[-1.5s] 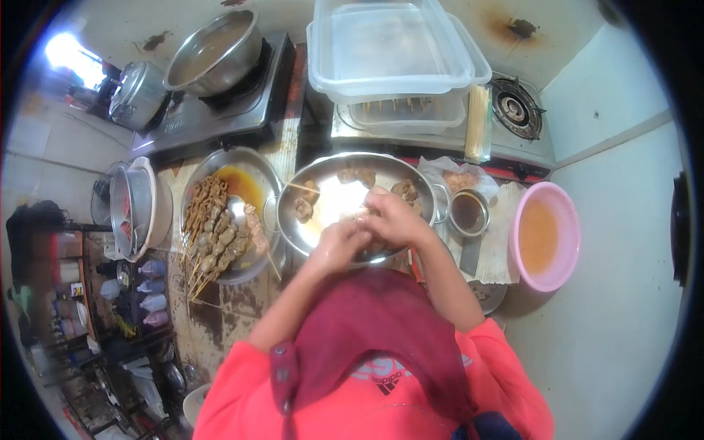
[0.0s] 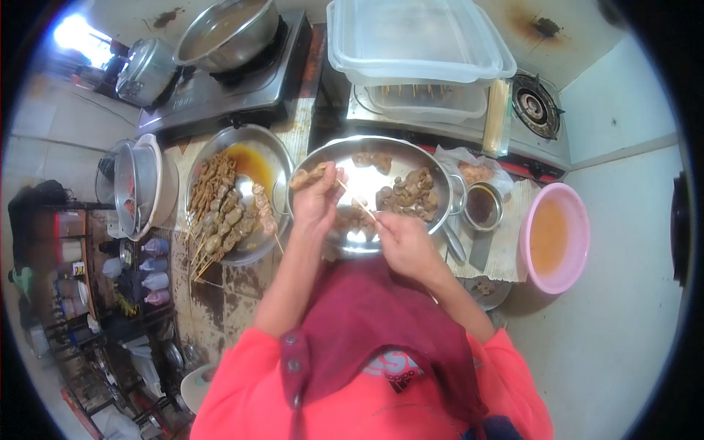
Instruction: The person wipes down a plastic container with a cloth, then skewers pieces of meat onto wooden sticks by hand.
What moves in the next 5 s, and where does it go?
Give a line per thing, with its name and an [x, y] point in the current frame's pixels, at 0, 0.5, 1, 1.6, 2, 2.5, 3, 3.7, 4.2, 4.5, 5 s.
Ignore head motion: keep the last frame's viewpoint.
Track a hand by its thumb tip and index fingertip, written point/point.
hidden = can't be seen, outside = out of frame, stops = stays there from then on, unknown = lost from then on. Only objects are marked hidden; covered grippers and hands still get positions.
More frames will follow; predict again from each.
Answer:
wooden skewer: [365, 209] [374, 212] [370, 223] [378, 238] [382, 227] [381, 231] [380, 227] [384, 211] [379, 211] [380, 213] [390, 199]
pale piece of meat: [311, 176] [316, 175] [318, 182] [319, 188] [328, 182] [331, 192] [337, 185] [353, 178] [357, 179] [358, 183] [374, 172]
left hand: [330, 167]/[330, 164] [335, 175]/[338, 171] [339, 182]/[341, 181] [343, 190]/[345, 188] [349, 181]/[355, 183] [346, 188]/[357, 189] [353, 180]/[362, 176] [347, 151]/[356, 150] [346, 155]/[361, 155] [347, 160]/[364, 160] [349, 156]/[366, 141]
right hand: [383, 226]/[378, 228] [389, 223]/[386, 226] [382, 233]/[377, 235] [372, 231]/[366, 233] [379, 221]/[374, 223] [374, 225]/[369, 227] [373, 216]/[363, 220] [388, 215]/[379, 211] [383, 214]/[374, 213] [378, 214]/[368, 221] [389, 199]/[378, 196]

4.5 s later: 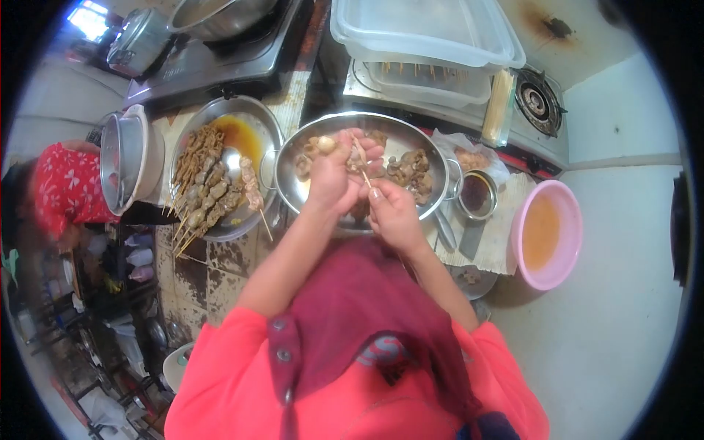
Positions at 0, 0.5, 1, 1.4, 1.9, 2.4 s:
wooden skewer: [373, 192] [385, 178] [380, 180] [383, 178] [384, 177] [380, 181]
pale piece of meat: [352, 158] [370, 148] [362, 146] [366, 149] [370, 149] [357, 145]
left hand: [342, 133]/[360, 136] [345, 129]/[364, 115] [337, 127]/[339, 122] [346, 137]/[352, 132] [348, 129]/[341, 124] [333, 123]/[329, 120]
right hand: [371, 193]/[360, 199] [384, 178]/[373, 174] [380, 181]/[371, 179] stops

